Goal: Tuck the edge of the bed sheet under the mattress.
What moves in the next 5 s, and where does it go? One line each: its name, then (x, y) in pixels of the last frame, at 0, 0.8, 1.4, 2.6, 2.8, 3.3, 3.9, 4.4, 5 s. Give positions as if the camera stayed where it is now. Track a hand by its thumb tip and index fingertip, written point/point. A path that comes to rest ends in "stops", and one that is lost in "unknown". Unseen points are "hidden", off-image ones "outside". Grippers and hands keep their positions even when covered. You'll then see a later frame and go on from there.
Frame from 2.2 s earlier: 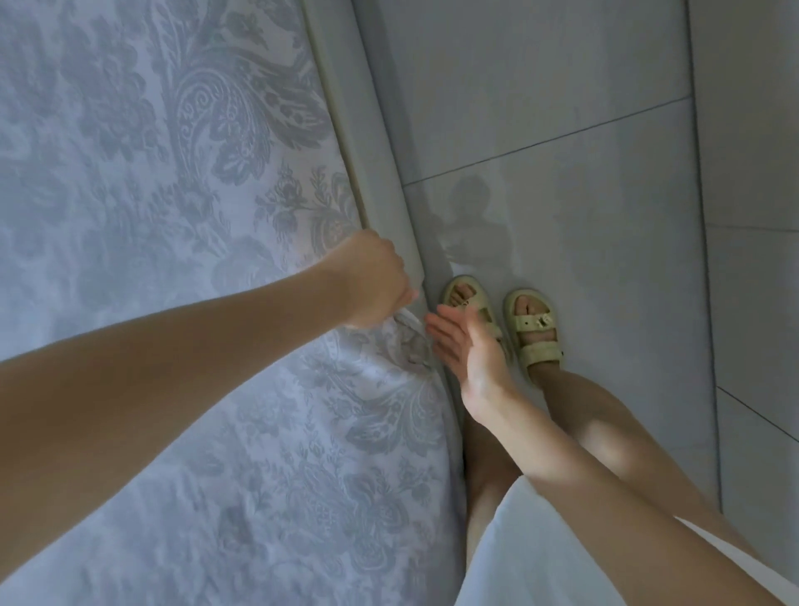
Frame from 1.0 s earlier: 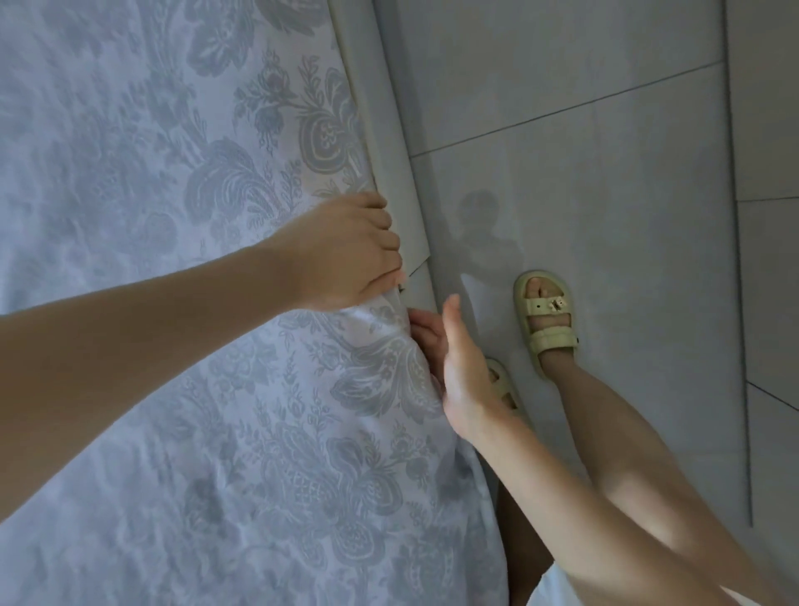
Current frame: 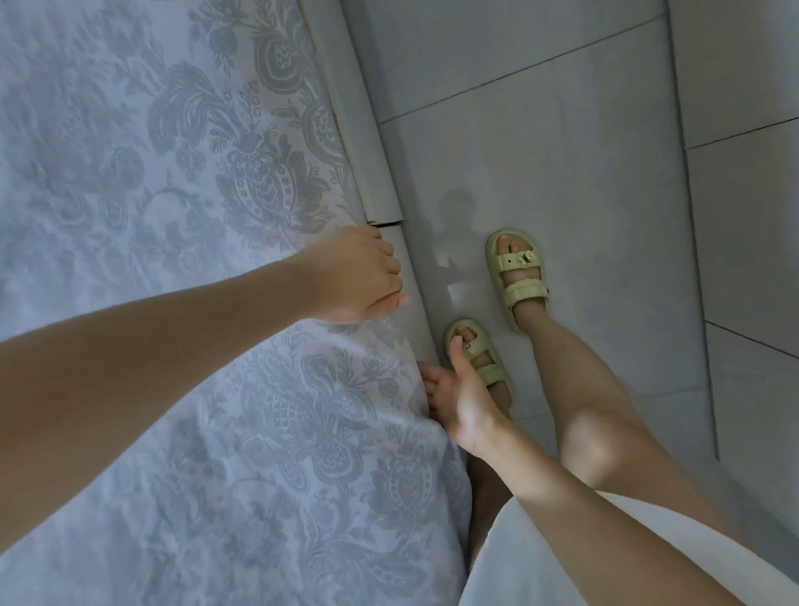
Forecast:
grey floral bed sheet: (212, 375) (246, 400) (265, 417) outside outside (329, 603) outside outside outside
left hand: (406, 292)/(367, 294) (438, 308)/(373, 311) (455, 425)/(423, 404) (471, 491)/(421, 482) (483, 503)/(429, 505) (498, 587)/(462, 565) outside/(473, 589) outside outside
right hand: (453, 336)/(395, 365) (379, 367)/(357, 391) (488, 447)/(448, 444) (480, 567)/(445, 566) (461, 546)/(415, 545) (512, 600)/outside outside outside outside

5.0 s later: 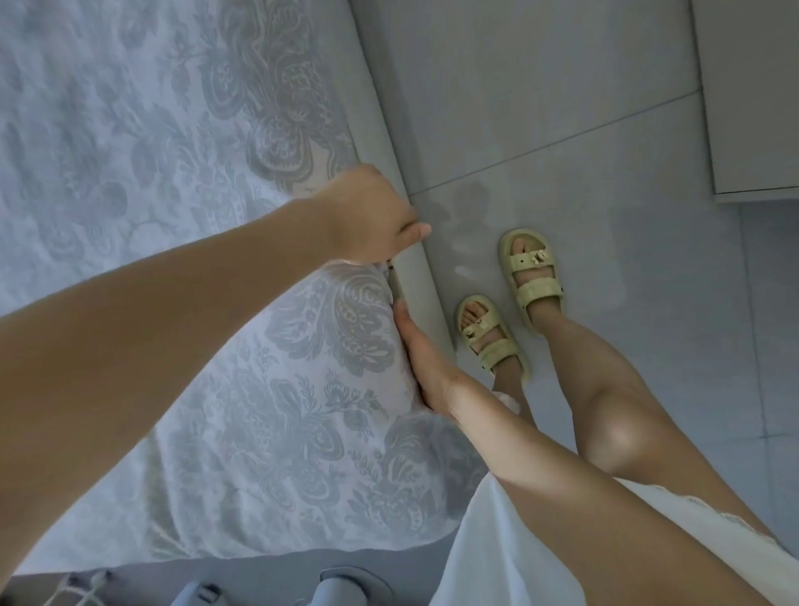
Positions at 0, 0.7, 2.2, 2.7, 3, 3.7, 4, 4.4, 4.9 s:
grey floral bed sheet: (187, 212) (144, 401) (249, 545) (315, 516) (326, 565) (278, 561) (278, 570) (254, 565) (255, 580)
left hand: (436, 219)/(380, 232) (308, 345)/(312, 328) (453, 490)/(454, 457) (496, 500)/(489, 497) (488, 554)/(480, 559) outside/(356, 560) (414, 584)/(378, 552) (410, 538)/(349, 506) (417, 532)/(350, 513)
right hand: (398, 292)/(356, 312) (451, 318)/(446, 345) (417, 540)/(401, 499) (461, 532)/(444, 486) (453, 562)/(442, 512) (410, 598)/(414, 545) outside/(397, 524) outside/(395, 573) outside

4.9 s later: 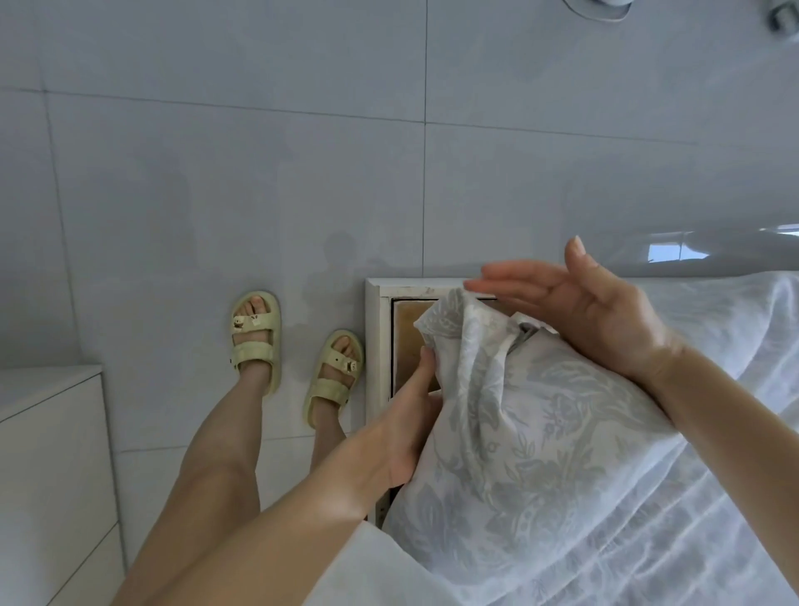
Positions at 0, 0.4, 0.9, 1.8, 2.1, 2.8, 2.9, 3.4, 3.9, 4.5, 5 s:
grey floral bed sheet: (599, 462) (590, 457) (576, 446) (554, 457) (548, 445) (656, 415) (673, 406) (657, 377) (676, 374) (685, 387) (692, 394)
left hand: (434, 335)/(494, 383) (410, 350)/(485, 393) (370, 318)/(429, 345) (386, 367)/(400, 381) (369, 336)/(408, 372) (457, 295)/(433, 316) (481, 283)/(457, 305) (547, 286)/(526, 311) (595, 273)/(584, 297) (634, 275)/(616, 300) (620, 276)/(589, 313)
right hand: (563, 241)/(478, 276) (461, 310)/(467, 383) (414, 274)/(440, 342) (442, 262)/(455, 326) (423, 267)/(446, 335) (514, 283)/(499, 298) (566, 264)/(548, 287) (600, 261)/(580, 296) (612, 248)/(595, 284) (613, 266)/(616, 306) (663, 279)/(677, 304)

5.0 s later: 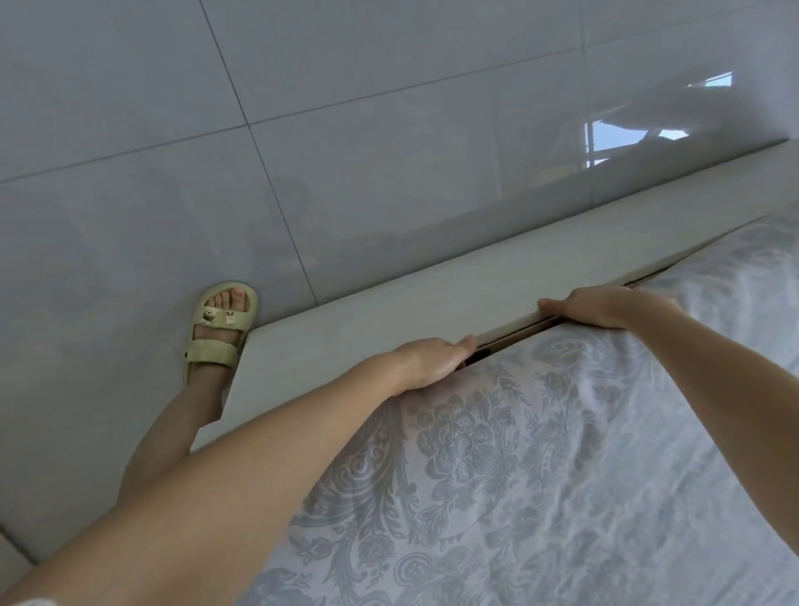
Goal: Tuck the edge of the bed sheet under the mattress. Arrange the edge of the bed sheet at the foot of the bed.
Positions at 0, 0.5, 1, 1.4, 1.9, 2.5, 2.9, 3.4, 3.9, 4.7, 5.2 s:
grey floral bed sheet: (574, 450) (532, 527) (528, 539) outside (594, 440) (594, 440) (594, 440) (594, 440) (594, 440) (594, 440) outside
left hand: (477, 335)/(462, 369) (307, 437)/(318, 440) (229, 446)/(239, 470) (223, 490)/(235, 489) (204, 590)/(235, 574) unknown
right hand: (539, 297)/(565, 309) (414, 387)/(413, 357) (323, 398)/(344, 392) (281, 531)/(295, 466) outside unknown

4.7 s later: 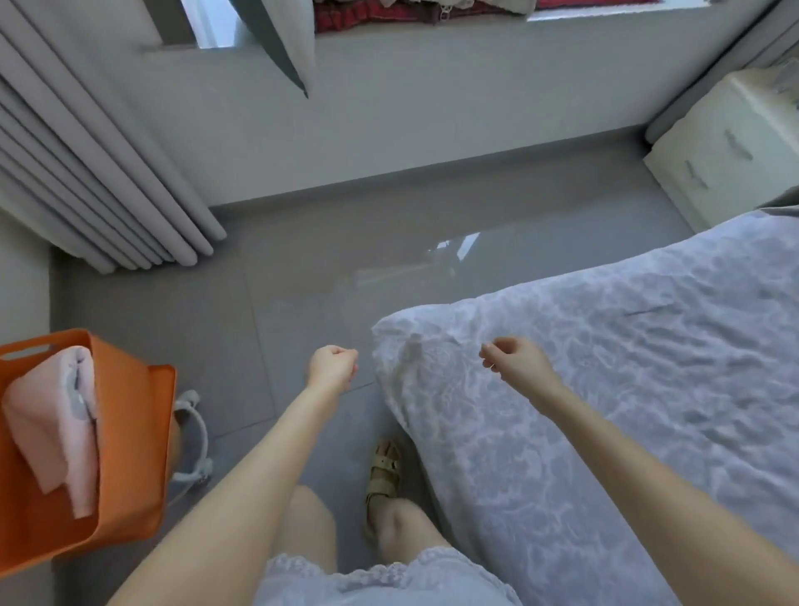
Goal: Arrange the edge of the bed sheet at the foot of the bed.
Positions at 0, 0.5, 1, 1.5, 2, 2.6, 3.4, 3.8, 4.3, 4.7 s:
grey floral bed sheet: (624, 400) (524, 333) (514, 357) (521, 330) (476, 321) (513, 320) (606, 305) (649, 266) (693, 252) (734, 216)
left hand: (351, 358)/(355, 364) (377, 307)/(377, 321) (417, 302)/(407, 329) (370, 316)/(353, 307) (316, 309)/(303, 310) (397, 280)/(394, 287) (477, 224)/(475, 231) (568, 252)/(558, 263) (602, 233)/(596, 225) (609, 176)/(600, 192)
right hand: (486, 346)/(481, 365) (418, 296)/(417, 280) (443, 292)/(444, 287) (459, 290)/(462, 291) (441, 287)/(437, 291) (493, 277)/(503, 283) (547, 275)/(544, 284) (587, 257)/(593, 252) (617, 223)/(619, 243) (630, 198)/(628, 207)

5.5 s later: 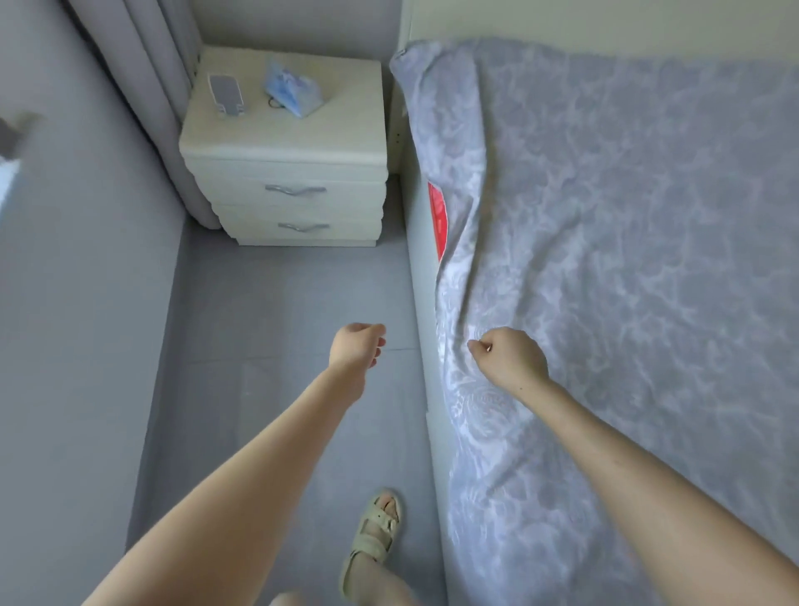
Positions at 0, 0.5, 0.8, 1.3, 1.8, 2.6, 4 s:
grey floral bed sheet: (612, 300) (554, 181) (523, 150) (516, 103) (494, 98) (481, 67) (491, 77)
left hand: (381, 331)/(384, 336) (442, 191)/(436, 202) (397, 178)/(399, 179) (407, 97)/(403, 108) (411, 80)/(411, 82) (392, 33)/(387, 45) (413, 54)/(429, 66)
right hand: (478, 340)/(497, 358) (480, 191)/(472, 192) (479, 175)/(475, 177) (460, 93)/(459, 102) (446, 44)/(464, 49) (436, 24)/(435, 34) (435, 39)/(435, 49)

